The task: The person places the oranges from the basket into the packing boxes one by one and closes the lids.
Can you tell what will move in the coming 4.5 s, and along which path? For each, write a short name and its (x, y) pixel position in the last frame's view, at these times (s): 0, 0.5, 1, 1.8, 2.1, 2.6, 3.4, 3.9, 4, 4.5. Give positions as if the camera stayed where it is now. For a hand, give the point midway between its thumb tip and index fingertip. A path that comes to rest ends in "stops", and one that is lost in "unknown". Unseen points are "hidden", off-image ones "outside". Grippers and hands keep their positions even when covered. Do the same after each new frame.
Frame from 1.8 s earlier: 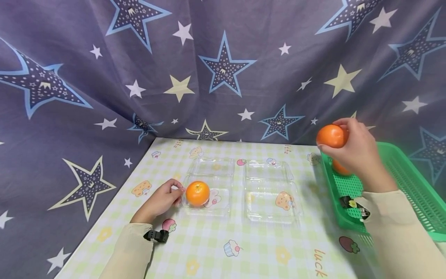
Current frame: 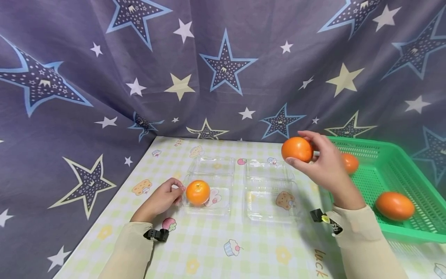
orange: (297, 151) (281, 158) (267, 166) (238, 173) (233, 176) (225, 181) (219, 186) (218, 187) stops
right hand: (285, 147) (272, 155) (256, 163) (230, 173) (225, 175) (218, 179) (212, 185) stops

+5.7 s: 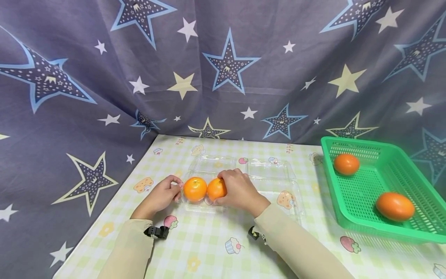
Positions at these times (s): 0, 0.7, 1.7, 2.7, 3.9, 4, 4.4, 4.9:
left hand: (178, 184) (174, 184) (203, 173) (235, 180) (245, 191) stops
right hand: (211, 190) (219, 181) (251, 163) (283, 147) (324, 144) (326, 146) (332, 152) (333, 158)

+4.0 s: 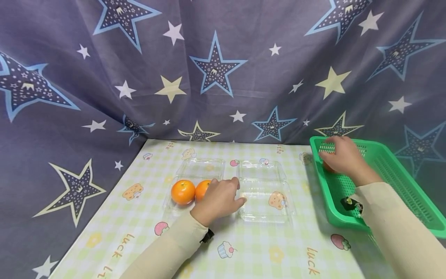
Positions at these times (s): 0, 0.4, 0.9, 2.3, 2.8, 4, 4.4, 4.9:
orange: (329, 166) (333, 162) (332, 161) (333, 164) (333, 166) (336, 155) (338, 152) (340, 151)
right hand: (314, 146) (320, 151) (321, 158) (326, 165) (328, 164) (327, 152) (327, 148) (328, 146)

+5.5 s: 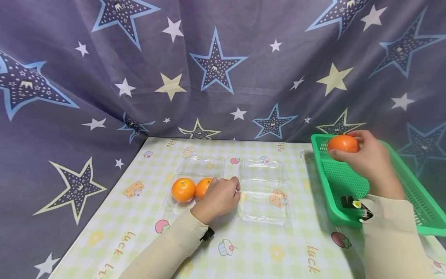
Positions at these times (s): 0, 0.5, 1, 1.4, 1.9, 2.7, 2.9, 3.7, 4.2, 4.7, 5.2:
orange: (344, 147) (335, 149) (329, 150) (317, 155) (298, 163) (280, 173) (275, 176) (262, 186) (256, 191) (252, 197) (253, 197)
right hand: (333, 143) (323, 143) (316, 146) (304, 151) (285, 160) (271, 172) (268, 175) (259, 187) (254, 191) (251, 196) (249, 196)

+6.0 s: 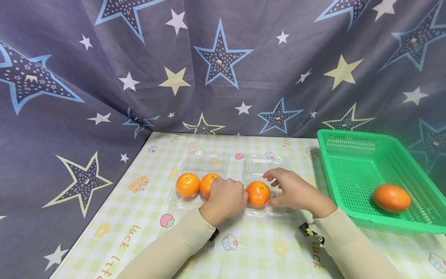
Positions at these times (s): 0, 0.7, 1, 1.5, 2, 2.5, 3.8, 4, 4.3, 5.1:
orange: (392, 198) (392, 198) (392, 198) (392, 198) (392, 198) (392, 198) hidden hidden hidden (386, 180)
right hand: (260, 189) (277, 178) (289, 174) (304, 167) (335, 160) (360, 168) unknown

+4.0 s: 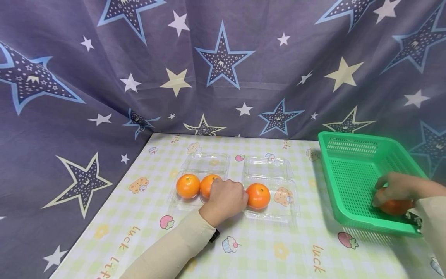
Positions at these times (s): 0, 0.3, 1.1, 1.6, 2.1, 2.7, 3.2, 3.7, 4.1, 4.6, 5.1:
orange: hidden hidden (388, 182) (384, 174) (377, 168) (369, 165) (375, 165) (349, 168) (337, 170) (312, 172) (297, 180)

